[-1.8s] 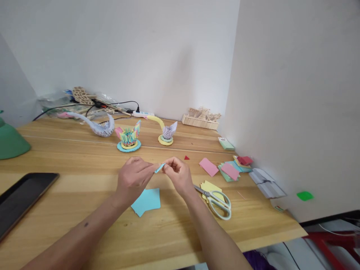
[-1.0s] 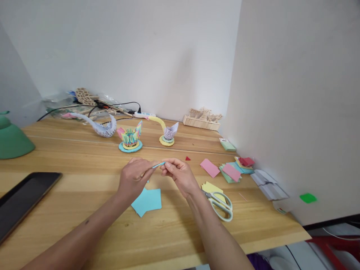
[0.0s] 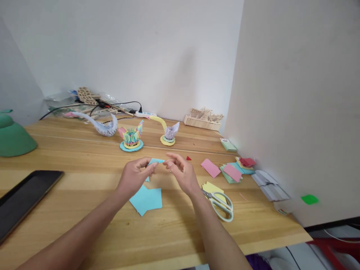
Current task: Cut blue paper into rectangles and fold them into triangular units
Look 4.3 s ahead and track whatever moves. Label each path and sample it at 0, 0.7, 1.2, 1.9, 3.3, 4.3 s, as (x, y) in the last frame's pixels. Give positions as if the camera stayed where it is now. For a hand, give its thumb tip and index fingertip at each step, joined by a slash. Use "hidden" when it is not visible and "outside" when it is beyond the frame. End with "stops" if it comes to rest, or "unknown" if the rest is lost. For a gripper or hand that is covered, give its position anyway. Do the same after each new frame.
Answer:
small folded blue paper: (157, 161) (160, 165) (166, 162) (161, 164) (160, 164) (158, 165)
left hand: (157, 164)/(156, 171) (161, 167)/(160, 176) (163, 170)/(160, 178) (157, 164)/(156, 167) (158, 168)/(161, 163) (155, 169)/(159, 163)
right hand: (167, 163)/(165, 157) (168, 163)/(167, 170) (165, 163)/(168, 171) (164, 164)/(163, 157) (163, 167)/(161, 160) (161, 167)/(158, 160)

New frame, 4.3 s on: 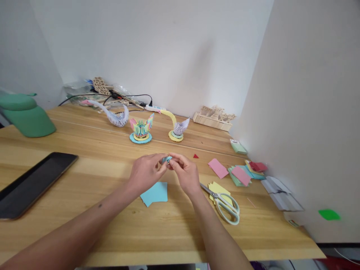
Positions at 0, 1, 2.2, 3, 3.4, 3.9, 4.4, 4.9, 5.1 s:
right hand: (170, 161)/(168, 154) (171, 161)/(168, 154) (173, 158)/(170, 159) (172, 160)/(171, 163) (174, 159)/(172, 163) (170, 161)/(167, 164) (172, 161)/(170, 166) (171, 162)/(171, 154) (174, 159)/(173, 156)

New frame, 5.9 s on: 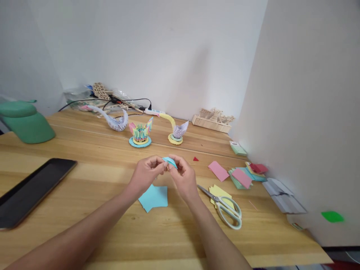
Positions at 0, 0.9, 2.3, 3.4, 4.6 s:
left hand: (167, 163)/(165, 168) (167, 164)/(165, 167) (168, 164)/(168, 171) (167, 164)/(168, 167) (169, 165)/(169, 174)
right hand: (169, 164)/(168, 156) (170, 165)/(168, 168) (176, 161)/(172, 166) (175, 161)/(172, 162) (176, 160)/(176, 162)

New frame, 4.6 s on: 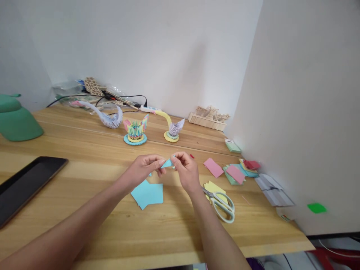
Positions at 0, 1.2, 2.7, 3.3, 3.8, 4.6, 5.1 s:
left hand: (165, 162)/(165, 171) (166, 163)/(165, 170) (158, 150)/(160, 157) (166, 161)/(164, 163) (163, 158)/(168, 161) (166, 162)/(169, 161) (161, 157)/(169, 155)
right hand: (172, 157)/(171, 159) (172, 156)/(171, 162) (169, 162)/(168, 162) (168, 161)/(168, 163) (169, 162)/(167, 163) (169, 162)/(165, 164) (167, 162)/(169, 158)

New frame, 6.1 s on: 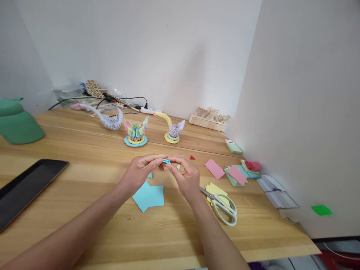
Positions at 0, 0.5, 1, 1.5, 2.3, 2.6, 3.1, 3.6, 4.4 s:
left hand: (163, 160)/(167, 158) (163, 160)/(167, 159) (163, 161)/(167, 158) (164, 163)/(166, 156) (163, 161)/(160, 168) (163, 162)/(165, 162) (163, 162)/(162, 165) (162, 161)/(164, 160) (164, 163)/(165, 166)
right hand: (168, 164)/(166, 160) (169, 163)/(166, 160) (171, 163)/(168, 161) (171, 162)/(169, 162) (166, 164)/(167, 169) (169, 163)/(169, 172) (168, 163)/(168, 169) (168, 163)/(167, 164) (166, 166)/(164, 168)

